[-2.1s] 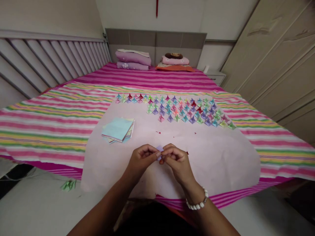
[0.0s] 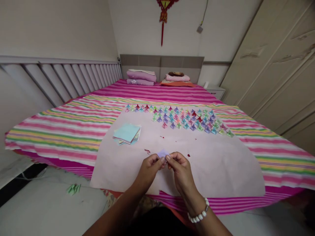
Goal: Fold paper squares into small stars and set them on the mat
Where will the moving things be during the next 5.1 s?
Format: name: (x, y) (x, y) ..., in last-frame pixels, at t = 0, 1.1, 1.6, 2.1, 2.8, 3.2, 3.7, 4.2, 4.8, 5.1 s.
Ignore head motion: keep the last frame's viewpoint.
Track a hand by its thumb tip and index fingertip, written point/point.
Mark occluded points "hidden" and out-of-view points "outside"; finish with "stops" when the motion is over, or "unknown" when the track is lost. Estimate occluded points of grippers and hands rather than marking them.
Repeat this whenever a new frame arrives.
left hand: (166, 157)/(165, 164) (162, 159)/(160, 161) (163, 159)/(163, 159) (162, 160)/(161, 158) (165, 161)/(163, 160) (164, 161)/(162, 154) (164, 159)/(164, 158) (166, 159)/(166, 159) (162, 154)/(161, 160) (162, 153)/(159, 161)

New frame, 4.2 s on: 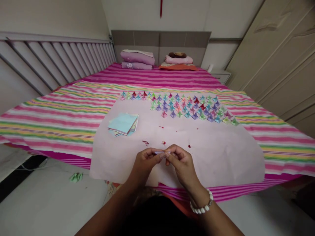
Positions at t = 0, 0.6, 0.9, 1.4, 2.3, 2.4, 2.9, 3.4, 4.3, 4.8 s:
purple paper star: (161, 153) (162, 153) (161, 153) (165, 148) (162, 133) stops
left hand: (164, 154)/(164, 153) (160, 148)/(160, 154) (160, 147)/(158, 155) (160, 149)/(163, 150) (161, 133)/(164, 133) (161, 131)/(163, 132) (159, 130)/(161, 132) (159, 132)/(161, 133) (158, 131)/(158, 130) (157, 133)/(161, 131)
right hand: (165, 153)/(165, 154) (166, 150)/(166, 155) (165, 149)/(166, 154) (169, 145)/(172, 150) (165, 132)/(163, 134) (164, 131)/(163, 132) (162, 131)/(160, 131) (163, 130)/(161, 132) (165, 131)/(164, 131) (167, 132)/(164, 130)

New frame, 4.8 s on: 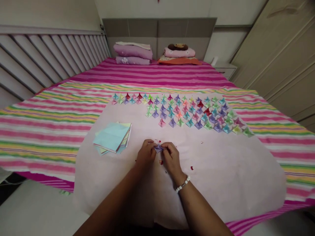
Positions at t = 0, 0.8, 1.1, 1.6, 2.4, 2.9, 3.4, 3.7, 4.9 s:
purple paper star: (158, 148) (151, 140) (145, 134) (139, 114) (143, 107) stops
light blue paper square: (111, 136) (111, 136) (111, 136) (111, 136) (111, 136) (111, 136) (113, 135) (111, 137) (99, 137)
left hand: (153, 149)/(158, 146) (147, 140)/(149, 139) (141, 138)/(145, 134) (138, 117)/(138, 117) (143, 110)/(142, 107) (117, 121)/(118, 122) (124, 148)/(116, 135) (121, 145)/(115, 135) (106, 136)/(103, 133)

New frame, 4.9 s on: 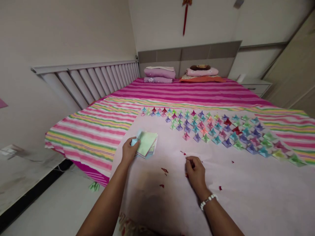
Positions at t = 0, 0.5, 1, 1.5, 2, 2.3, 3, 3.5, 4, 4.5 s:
light blue paper square: (135, 141) (160, 148) (188, 181) (184, 167) (182, 177) (176, 184) (172, 173) (175, 172) stops
left hand: (140, 141)/(137, 138) (150, 143)/(151, 144) (178, 174)/(179, 170) (173, 168)/(173, 165) (179, 168)/(180, 165) (173, 159)/(173, 160) (174, 165)/(175, 162) (176, 169)/(181, 166) (182, 179)/(183, 170) (178, 172)/(179, 170)
right hand: (188, 161)/(186, 159) (189, 157)/(189, 154) (195, 164)/(196, 167) (198, 170)/(201, 174) (191, 175)/(198, 161) (182, 180)/(188, 185) (181, 194)/(185, 170) (186, 182)/(184, 182) (184, 176)/(185, 180) (184, 177)/(190, 174)

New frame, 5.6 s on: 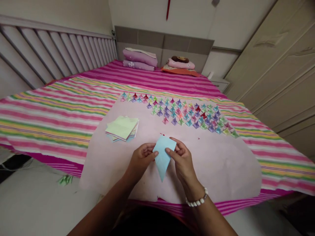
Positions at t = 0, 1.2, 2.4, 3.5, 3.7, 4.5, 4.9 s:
light blue paper square: (164, 155) (166, 161) (165, 158) (164, 156) (163, 156) (161, 163) (161, 161)
left hand: (160, 152)/(158, 148) (160, 154)/(158, 159) (158, 158)/(157, 162) (160, 155)/(158, 159) (160, 156)/(157, 158) (157, 159)/(159, 149) (159, 157)/(161, 152)
right hand: (167, 149)/(170, 138) (165, 148)/(168, 152) (169, 146)/(167, 153) (162, 155)/(162, 155) (162, 154)/(162, 158) (165, 158)/(158, 153) (165, 157)/(161, 153)

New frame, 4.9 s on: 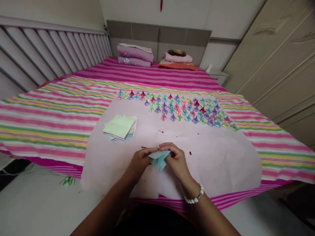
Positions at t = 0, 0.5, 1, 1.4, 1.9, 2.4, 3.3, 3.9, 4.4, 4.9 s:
light blue paper square: (159, 159) (162, 149) (160, 145) (159, 150) (159, 149) (159, 148) (158, 149) (159, 150) (160, 153) (160, 155)
left hand: (157, 155)/(159, 149) (154, 149)/(160, 153) (159, 151)/(158, 155) (156, 147)/(157, 146) (156, 154)/(155, 140) (157, 155)/(156, 145) (155, 156)/(161, 152) (158, 154)/(157, 147) (157, 152)/(158, 151) (158, 152)/(153, 155)
right hand: (164, 155)/(160, 150) (163, 152)/(165, 152) (158, 156)/(159, 156) (156, 160)/(157, 160) (157, 159)/(159, 162) (156, 159)/(158, 161) (168, 148)/(161, 161) (160, 154)/(159, 152) (159, 154)/(162, 157) (160, 153)/(161, 153)

